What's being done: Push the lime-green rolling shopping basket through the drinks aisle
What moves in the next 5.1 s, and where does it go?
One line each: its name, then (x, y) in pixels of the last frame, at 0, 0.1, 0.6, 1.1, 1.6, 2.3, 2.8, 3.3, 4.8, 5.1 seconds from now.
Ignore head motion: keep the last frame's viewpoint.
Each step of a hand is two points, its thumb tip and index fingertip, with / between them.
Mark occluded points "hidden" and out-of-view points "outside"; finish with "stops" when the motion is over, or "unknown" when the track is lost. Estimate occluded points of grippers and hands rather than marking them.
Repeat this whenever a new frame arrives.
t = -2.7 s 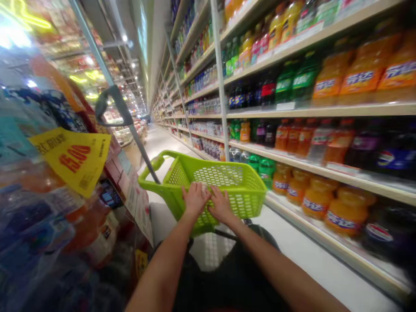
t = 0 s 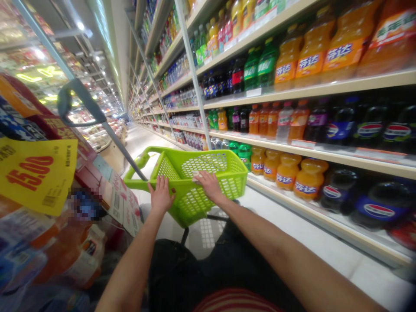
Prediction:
white cleaning wipe: (196, 178) (205, 177) (217, 174) (218, 173) (212, 176) (199, 180) (189, 183) (179, 182) (137, 171) (132, 158)
right hand: (203, 182)/(195, 177) (210, 182)/(202, 176) (224, 184)/(215, 180) (228, 180)/(218, 172) (220, 182)/(210, 174) (209, 186)/(197, 178) (196, 189)/(186, 179) (187, 186)/(177, 180) (151, 177)/(139, 178) (146, 165)/(133, 165)

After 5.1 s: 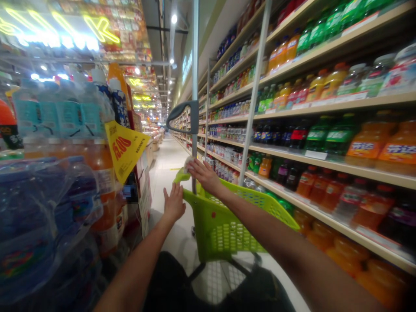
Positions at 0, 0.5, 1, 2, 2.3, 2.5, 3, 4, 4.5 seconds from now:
white cleaning wipe: (188, 164) (190, 196) (193, 210) (201, 217) (203, 201) (205, 203) (213, 200) (231, 221) (245, 232)
left hand: (183, 202)/(182, 185) (183, 202)/(182, 185) (182, 202)/(181, 185) (187, 206)/(188, 187) (191, 206)/(190, 187) (200, 208)/(201, 192) (204, 216)/(207, 199) (222, 233)/(227, 217) (236, 238)/(240, 220)
right hand: (196, 175)/(187, 170) (196, 207)/(188, 201) (200, 221)/(192, 215) (206, 229)/(199, 222) (210, 215)/(202, 206) (210, 217)/(202, 208) (217, 214)/(209, 204) (236, 234)/(228, 222) (251, 244)/(242, 231)

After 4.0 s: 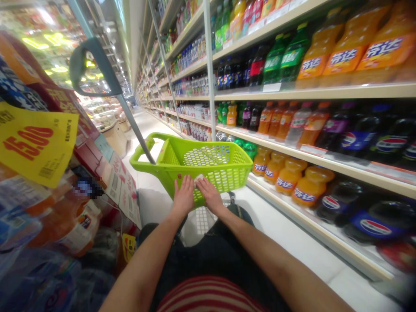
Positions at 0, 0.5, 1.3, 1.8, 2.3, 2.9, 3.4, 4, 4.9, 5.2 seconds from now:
white cleaning wipe: (198, 180) (213, 184) (230, 168) (240, 171) (248, 175) (250, 173) (245, 172) (236, 178) (214, 168) (209, 178)
left hand: (191, 194)/(193, 178) (203, 194)/(205, 177) (221, 186)/(225, 172) (227, 184)/(230, 171) (236, 182)/(240, 170) (243, 179)/(249, 168) (234, 182)/(238, 170) (220, 185)/(224, 171) (206, 184)/(208, 170) unknown
right hand: (204, 190)/(196, 182) (219, 193)/(211, 185) (233, 181)/(226, 172) (244, 183)/(237, 173) (253, 185)/(246, 174) (255, 183)/(247, 172) (246, 185)/(239, 176) (238, 187)/(230, 179) (220, 180)/(212, 171) (216, 185)/(210, 173)

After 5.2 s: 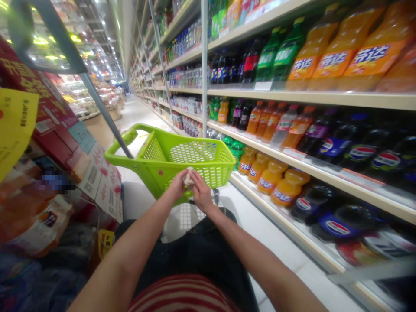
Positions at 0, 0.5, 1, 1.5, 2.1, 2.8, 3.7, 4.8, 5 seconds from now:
white cleaning wipe: (188, 178) (187, 181) (200, 174) (198, 165) (188, 167) (179, 173) (160, 174) (146, 184) (137, 174)
right hand: (196, 185)/(189, 173) (192, 191)/(185, 181) (199, 183)/(192, 179) (198, 176)/(190, 169) (190, 178)/(181, 171) (181, 184)/(173, 178) (165, 185)/(156, 180) (148, 194)/(141, 193) (143, 186)/(131, 182)

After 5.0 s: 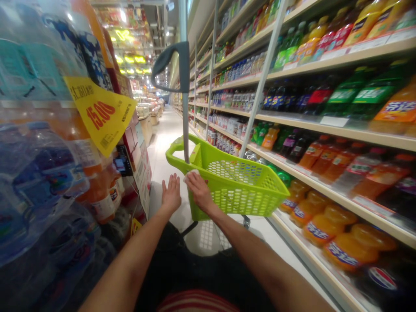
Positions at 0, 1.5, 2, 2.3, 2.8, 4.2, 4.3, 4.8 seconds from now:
white cleaning wipe: (190, 175) (208, 171) (227, 184) (215, 177) (236, 187) (271, 196) (284, 201) (254, 192)
left hand: (176, 195)/(178, 177) (194, 184)/(197, 169) (191, 189)/(195, 174) (199, 191)/(203, 176) (212, 194)/(215, 179) (212, 197)/(218, 181) (212, 196)/(218, 182) (199, 192)/(203, 175)
right hand: (193, 188)/(184, 181) (213, 180)/(206, 171) (228, 190)/(222, 181) (218, 186)/(212, 176) (239, 196)/(232, 184) (274, 207)/(267, 195) (283, 209)/(277, 197) (259, 203)/(251, 191)

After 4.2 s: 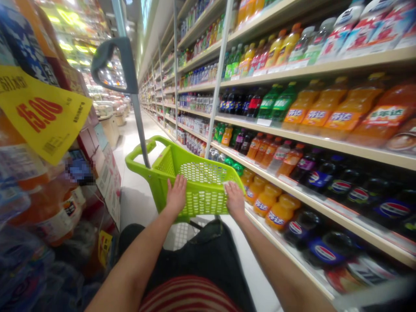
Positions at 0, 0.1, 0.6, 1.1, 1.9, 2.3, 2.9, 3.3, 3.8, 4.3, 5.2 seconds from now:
white cleaning wipe: (228, 185) (236, 188) (215, 184) (199, 183) (188, 175) (171, 171) (142, 141) (150, 150) (145, 127) (151, 144) (160, 180)
left hand: (181, 193)/(185, 179) (180, 193)/(185, 179) (169, 191)/(172, 174) (169, 192)/(171, 176) (165, 187)/(167, 172) (166, 189)/(168, 173) (150, 184)/(145, 165) (149, 186)/(145, 165) (150, 185)/(145, 165) (148, 184)/(145, 165) (147, 192)/(147, 172)
right hand: (230, 194)/(224, 185) (236, 194)/(232, 186) (219, 192)/(213, 184) (202, 189)/(196, 181) (190, 180)/(184, 173) (175, 179)/(167, 170) (147, 154)/(137, 144) (155, 163)/(145, 159) (152, 144)/(139, 138) (156, 159)/(145, 154) (163, 192)/(154, 190)

